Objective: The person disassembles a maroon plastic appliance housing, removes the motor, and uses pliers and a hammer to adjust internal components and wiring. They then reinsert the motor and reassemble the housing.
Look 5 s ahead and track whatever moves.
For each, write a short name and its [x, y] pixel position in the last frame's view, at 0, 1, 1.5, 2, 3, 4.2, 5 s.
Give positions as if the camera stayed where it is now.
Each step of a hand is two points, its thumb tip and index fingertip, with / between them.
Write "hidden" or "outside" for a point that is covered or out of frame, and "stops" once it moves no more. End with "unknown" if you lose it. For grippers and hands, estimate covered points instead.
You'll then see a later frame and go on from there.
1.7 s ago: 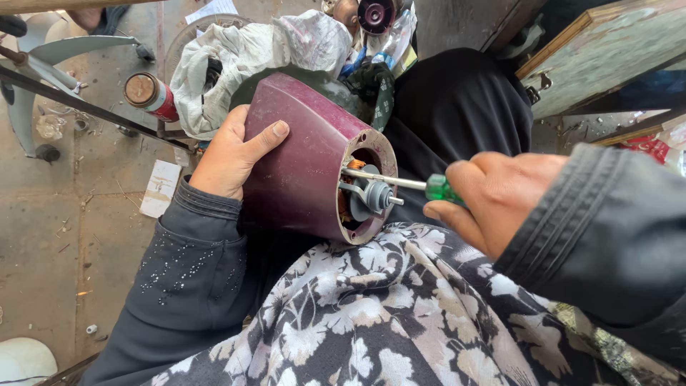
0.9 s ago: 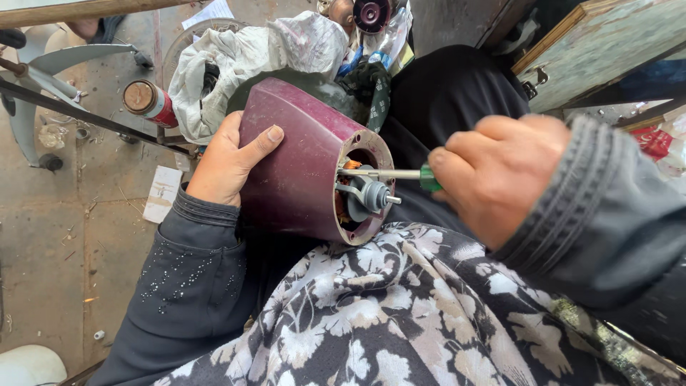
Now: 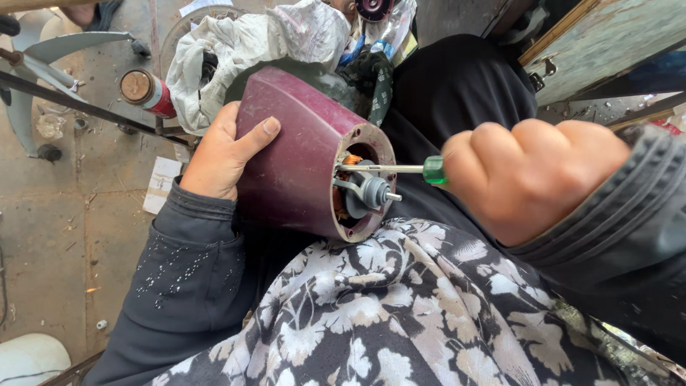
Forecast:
maroon plastic appliance housing: [308, 158] [304, 157] [302, 158] [300, 164] [291, 162] stops
green-handled screwdriver: [432, 170] [433, 177] [443, 126] hidden hidden hidden hidden
electric motor with copper windings: [361, 190] [359, 186] [357, 186] [353, 189] [340, 201] [341, 197] [342, 195]
right hand: [470, 161]/[478, 144] [445, 201]/[470, 173] [480, 115]/[456, 105] [335, 1]/outside [321, 171]/[321, 155] [329, 168]/[322, 153] [329, 168]/[326, 154]

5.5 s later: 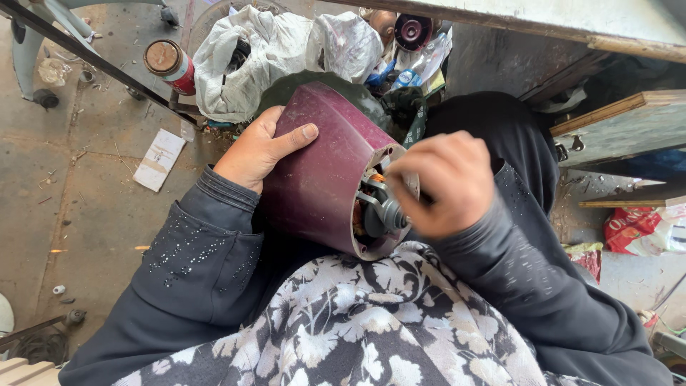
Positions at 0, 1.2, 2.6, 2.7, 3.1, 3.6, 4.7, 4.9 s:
maroon plastic appliance housing: [328, 172] [320, 168] [326, 167] [332, 170] [332, 170] [333, 168] [316, 157] [312, 163]
electric motor with copper windings: [375, 209] [341, 186] [362, 199] [369, 200] [370, 206] [370, 194] [425, 172] [469, 177]
left hand: [311, 129]/[312, 114] [283, 106]/[294, 119] [298, 110]/[306, 113] [301, 111]/[309, 112] [304, 114]/[312, 115] [299, 110]/[308, 117] [271, 94]/[288, 108] [265, 93]/[279, 109]
right hand: [399, 172]/[399, 167] [414, 199]/[430, 177] [365, 222]/[373, 171] [359, 220]/[369, 167] [359, 219]/[358, 184] [367, 220]/[388, 183] [475, 178]/[478, 154] [530, 179]/[530, 150]

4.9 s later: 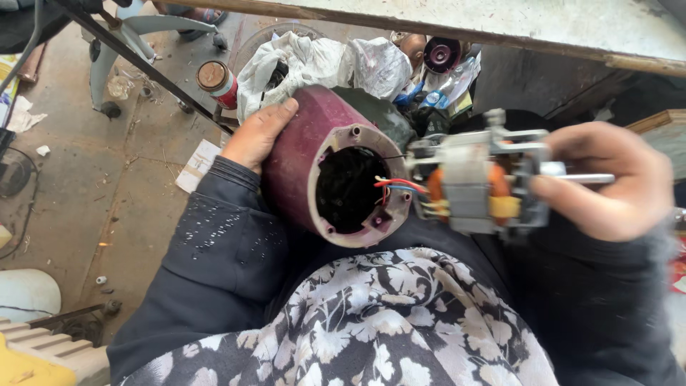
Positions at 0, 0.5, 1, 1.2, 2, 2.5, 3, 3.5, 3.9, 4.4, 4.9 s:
maroon plastic appliance housing: [330, 166] [323, 160] [358, 165] [382, 173] [319, 127] [282, 112] [272, 93] [290, 93] [327, 74] [308, 95] [322, 68]
electric motor with copper windings: [480, 180] [587, 242] [527, 227] [523, 220] [521, 221] [512, 89] outside outside stops
left hand: [289, 99]/[302, 115] [277, 97]/[288, 105] [314, 113]/[323, 104] [340, 144]/[341, 125] [259, 94]/[256, 73] [207, 75]/[216, 65] [208, 52]/[200, 64] [241, 67]/[223, 59] [288, 68]/[278, 58] [242, 115]/[244, 68] [194, 120]/[196, 82]
right hand: [540, 181]/[540, 153] [621, 253]/[620, 227] [552, 228]/[564, 213] [548, 225]/[563, 206] [541, 228]/[557, 203] [542, 66]/[556, 35] outside outside outside [384, 158]/[399, 87] [387, 213]/[439, 93]

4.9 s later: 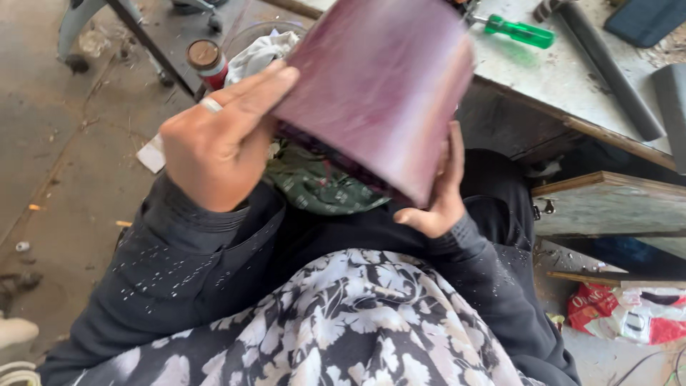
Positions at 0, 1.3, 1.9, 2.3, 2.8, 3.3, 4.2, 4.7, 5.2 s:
maroon plastic appliance housing: [375, 91] [431, 109] [436, 93] [431, 100] [414, 109] [380, 128] [548, 107] [547, 89] [406, 133]
grey power cord: hidden hidden [247, 140] [322, 184] [430, 176] [417, 172] [407, 168] [393, 183] [509, 263]
left hand: [262, 111]/[285, 80] [292, 172]/[304, 157] [234, 139]/[232, 134] [208, 278]/[233, 269] [409, 224]/[435, 187] [372, 152]/[361, 139] [273, 157]/[288, 127] [224, 128]/[235, 112] [342, 234]/[358, 195]
right hand: [393, 226]/[455, 131] [442, 184]/[448, 169] [444, 169]/[453, 149] [449, 182]/[499, 141] [446, 199]/[469, 140] [443, 220]/[475, 154] [526, 179]/[527, 158] [529, 184]/[526, 169] [450, 171]/[458, 144]

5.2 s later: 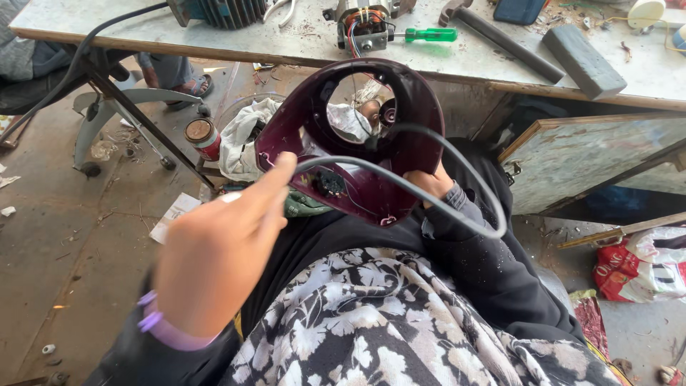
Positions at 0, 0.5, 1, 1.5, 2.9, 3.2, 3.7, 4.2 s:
maroon plastic appliance housing: [354, 143] [326, 201] [346, 195] [352, 197] [354, 201] [342, 197] [319, 198] [303, 195]
grey power cord: [413, 191] [453, 266] [446, 147] [412, 197] [276, 244] [261, 216] [258, 230] hidden
left hand: [279, 197]/[284, 164] [351, 203]/[353, 186] [313, 179]/[311, 181] [346, 217]/[333, 159] [235, 249]/[251, 219] [244, 255]/[249, 237] [336, 208]/[329, 206] [354, 240]/[343, 181]
right hand: [398, 165]/[399, 141] [371, 197]/[370, 160] [396, 203]/[383, 156] [395, 208]/[381, 166] [409, 200]/[396, 154] [401, 195]/[392, 151] [375, 218]/[370, 158] [342, 235]/[341, 174]

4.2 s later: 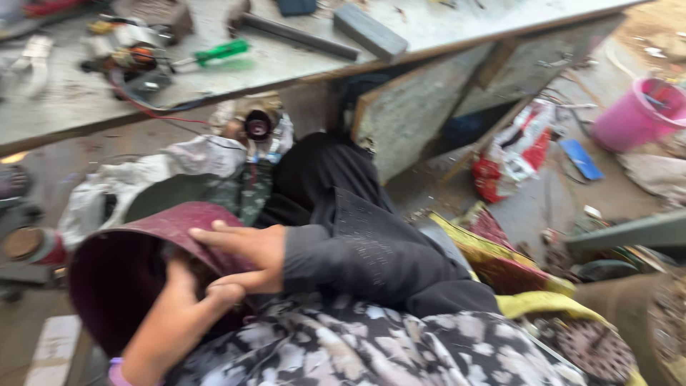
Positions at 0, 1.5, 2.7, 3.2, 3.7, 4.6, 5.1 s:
maroon plastic appliance housing: [161, 273] [136, 278] [189, 267] outside outside outside outside
grey power cord: hidden hidden hidden [256, 99] [296, 171] [323, 136] [299, 195]
left hand: [242, 292]/[210, 233] [67, 321]/[91, 302] [85, 266]/[106, 255] outside outside outside outside
right hand: [225, 294]/[199, 230] [258, 227]/[242, 204] [267, 225]/[253, 226] [281, 118]/[300, 108] [327, 123]/[357, 76] [365, 129]/[348, 139] [329, 184]/[320, 184]

